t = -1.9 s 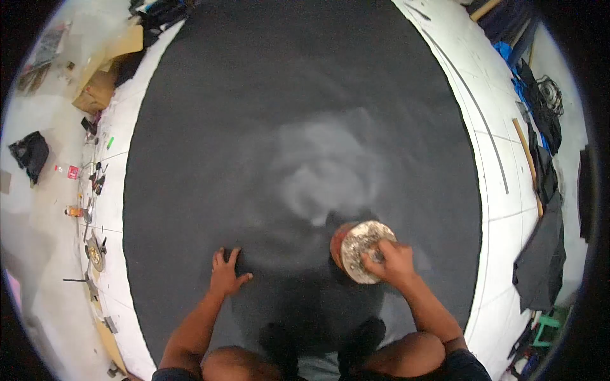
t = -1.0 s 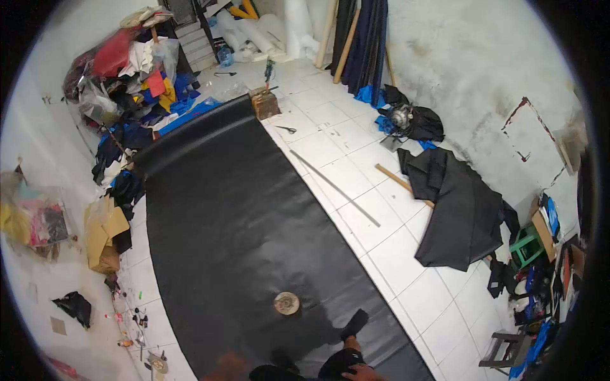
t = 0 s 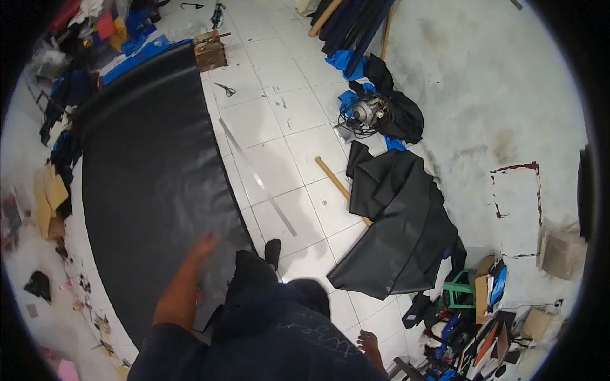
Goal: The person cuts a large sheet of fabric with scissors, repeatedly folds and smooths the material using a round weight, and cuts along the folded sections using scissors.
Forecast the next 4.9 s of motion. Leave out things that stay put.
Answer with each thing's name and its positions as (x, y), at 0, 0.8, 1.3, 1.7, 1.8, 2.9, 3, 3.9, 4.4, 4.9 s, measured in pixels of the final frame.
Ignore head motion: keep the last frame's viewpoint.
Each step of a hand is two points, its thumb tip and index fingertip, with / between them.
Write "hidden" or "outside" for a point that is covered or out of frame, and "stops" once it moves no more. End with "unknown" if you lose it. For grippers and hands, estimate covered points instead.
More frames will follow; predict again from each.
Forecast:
large black-handled scissors: (225, 89) (225, 89) (225, 89) (225, 89) (225, 89) (225, 89) (225, 89) (225, 89) (225, 88) (223, 102)
large black fabric sheet: (152, 195) (152, 195) (152, 195) (152, 195) (152, 195) (175, 185) (176, 188) (179, 152) (178, 140) (178, 138)
left hand: (219, 236)/(212, 234) outside (155, 22)/(151, 29) (254, 68)/(256, 72) (299, 69)/(304, 69) (218, 163)/(221, 162) (218, 162)/(222, 164) (221, 166)/(221, 166) (214, 141)/(211, 146) (211, 117)/(207, 117)
right hand: (360, 331)/(359, 332) (364, 76)/(365, 79) (254, 51)/(254, 53) (244, 40)/(245, 41) (258, 35)/(261, 36) (198, 92)/(200, 93) (199, 94)/(203, 93) (220, 95)/(221, 92) (234, 93)/(235, 89) (232, 99)/(233, 101)

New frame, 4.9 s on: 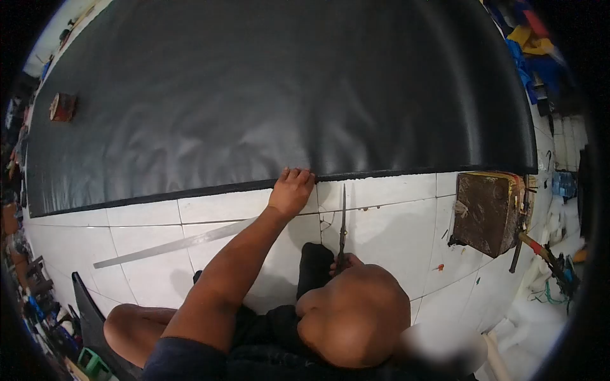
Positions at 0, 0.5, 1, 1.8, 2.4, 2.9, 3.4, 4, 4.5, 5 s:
large black-handled scissors: (343, 231) (331, 226) (322, 221) (320, 214) (320, 208) (317, 197) (315, 178) (310, 144) (308, 119) (306, 100)
large black fabric sheet: (257, 81) (273, 80) (269, 78) (270, 68) (252, 43) (261, 67) stops
left hand: (305, 187)/(311, 174) (307, 188)/(310, 179) (312, 183)/(312, 175) (311, 185)/(312, 180) (309, 195)/(309, 177) (307, 207)/(305, 179) (306, 206)/(306, 181) (302, 206)/(304, 186) (303, 207)/(305, 181) (320, 199)/(317, 167)
right hand: (340, 260)/(336, 260) (328, 248)/(331, 256) (316, 237)/(322, 245) (313, 234)/(319, 244) (313, 223)/(318, 231) (311, 214)/(313, 223) (309, 193)/(314, 207) (303, 155)/(307, 172) (300, 121)/(308, 141) (298, 99)/(304, 119)

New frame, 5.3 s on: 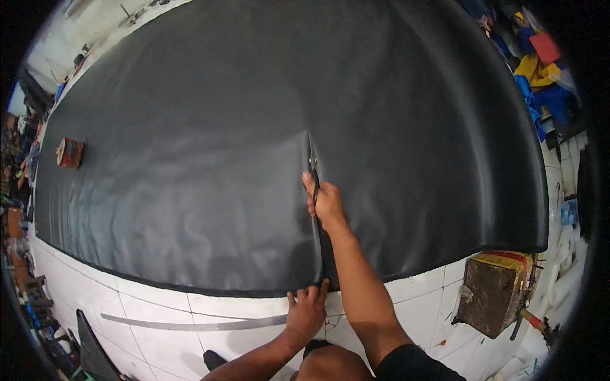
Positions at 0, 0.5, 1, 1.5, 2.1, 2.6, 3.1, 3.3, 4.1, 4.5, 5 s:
large black-handled scissors: (313, 169) (308, 128) (302, 94) (301, 91) (301, 76) (300, 71) (296, 40) (295, 22) (295, 24) (292, 10) outside
left hand: (320, 306)/(325, 282) (319, 307)/(325, 282) (318, 266)/(307, 235) (286, 157)/(271, 141) (287, 159)/(272, 144) (287, 162)/(273, 149) (288, 162)/(273, 149) (288, 161)/(273, 148) (271, 33)/(261, 28) (271, 37)/(262, 33) (273, 39)/(263, 34)
right hand: (303, 176)/(311, 197) (296, 131)/(304, 153) (290, 97)/(297, 116) (291, 96)/(299, 114) (293, 79)/(298, 97) (292, 75)/(298, 90) (290, 41)/(295, 55) (288, 25)/(292, 38) (289, 27)/(292, 38) (287, 12)/(290, 22) outside

